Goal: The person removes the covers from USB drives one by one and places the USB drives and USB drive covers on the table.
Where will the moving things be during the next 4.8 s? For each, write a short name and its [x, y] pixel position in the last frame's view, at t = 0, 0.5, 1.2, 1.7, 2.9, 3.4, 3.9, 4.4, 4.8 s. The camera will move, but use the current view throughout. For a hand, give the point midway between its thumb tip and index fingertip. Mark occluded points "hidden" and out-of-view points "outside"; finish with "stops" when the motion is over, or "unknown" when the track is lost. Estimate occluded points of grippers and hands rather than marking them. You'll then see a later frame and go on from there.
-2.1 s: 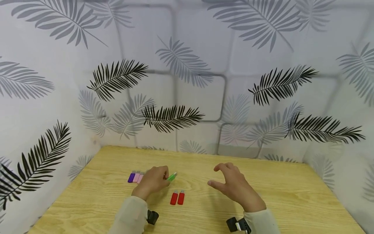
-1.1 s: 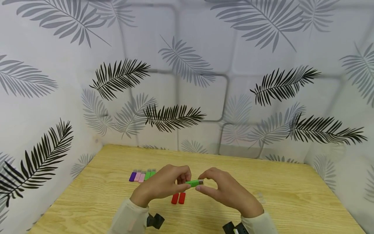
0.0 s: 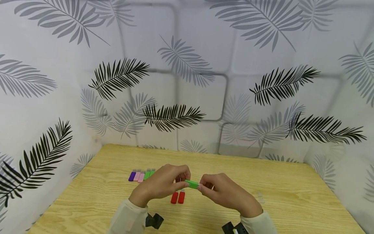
left hand: [189, 179] [193, 182] [197, 179] stops
right hand: [198, 184] [201, 181] stops

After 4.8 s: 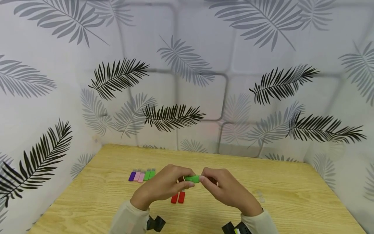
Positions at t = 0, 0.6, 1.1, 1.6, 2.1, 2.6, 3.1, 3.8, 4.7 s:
green USB drive: [193, 179] [192, 180] [193, 180] [193, 182] [180, 179] [171, 182] [167, 191] [167, 197] [167, 197]
clear USB drive cover: hidden [197, 178] [199, 178] [200, 177] [230, 172] [253, 180] [264, 197] [264, 206] [263, 206]
left hand: [196, 180] [193, 180] [194, 180] [192, 181] [182, 175] [176, 176] [172, 181] [171, 186] [170, 187]
right hand: [202, 178] [197, 175] [198, 175] [201, 173] [227, 168] [249, 175] [262, 191] [262, 198] [261, 199]

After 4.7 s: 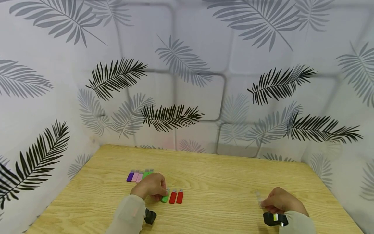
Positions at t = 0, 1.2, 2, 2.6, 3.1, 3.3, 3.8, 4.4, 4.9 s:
green USB drive: [151, 172] hidden [155, 177] [158, 180] [168, 170] [174, 170] [184, 174] [191, 185] [191, 187]
clear USB drive cover: [151, 170] hidden [158, 174] [160, 175] [171, 166] [177, 165] [190, 170] [199, 182] [199, 186]
left hand: [169, 187] [159, 171] [154, 174] [158, 177] [169, 170] [175, 169] [185, 173] [191, 181] [192, 183]
right hand: [259, 199] [259, 194] [256, 193] [249, 184] [236, 170] [229, 168] [208, 171] [198, 179] [198, 184]

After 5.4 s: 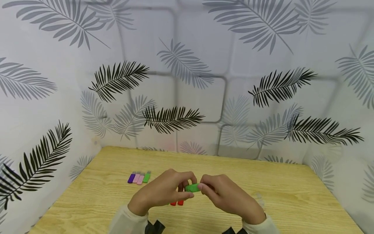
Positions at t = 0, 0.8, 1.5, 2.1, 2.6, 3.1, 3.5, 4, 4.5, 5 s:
green USB drive: [192, 188] [192, 186] [192, 183] [193, 185] [192, 186] [193, 185] [192, 186] [191, 185] [190, 183] [184, 182]
clear USB drive cover: hidden hidden hidden hidden hidden hidden hidden hidden [204, 179] [229, 168]
left hand: [196, 185] [197, 186] [198, 183] [197, 185] [198, 185] [198, 183] [197, 184] [196, 184] [193, 182] [187, 179]
right hand: [200, 185] [200, 183] [201, 180] [202, 181] [201, 182] [201, 181] [201, 182] [198, 180] [203, 176] [227, 165]

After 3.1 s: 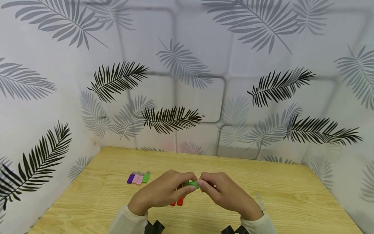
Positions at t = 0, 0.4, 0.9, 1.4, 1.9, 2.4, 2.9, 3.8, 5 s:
green USB drive: [192, 185] [191, 186] [190, 185] [189, 183] [183, 182] [171, 179] [164, 188] [158, 197] [159, 199]
clear USB drive cover: hidden hidden hidden [203, 179] [228, 168] [256, 173] [265, 189] [256, 189] [256, 190]
left hand: [197, 183] [196, 184] [195, 184] [192, 182] [186, 179] [176, 174] [169, 179] [163, 187] [163, 188]
right hand: [201, 181] [200, 182] [197, 180] [202, 176] [226, 165] [250, 169] [261, 182] [252, 181] [251, 183]

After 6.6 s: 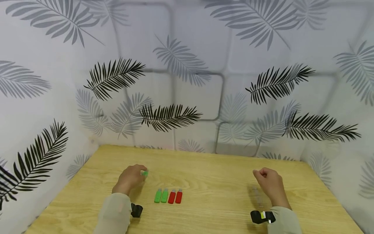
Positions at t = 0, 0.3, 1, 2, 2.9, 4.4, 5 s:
green USB drive: [144, 174] [144, 175] [147, 178] [150, 180] [156, 175] [188, 183] [191, 187]
clear USB drive cover: [147, 170] [147, 171] [149, 174] [152, 177] [160, 171] [196, 181] hidden
left hand: [150, 169] [151, 171] [151, 174] [151, 180] [159, 172] [189, 181] [192, 184]
right hand: [251, 170] [237, 166] [230, 167] [226, 170] [223, 169] [198, 175] [196, 183]

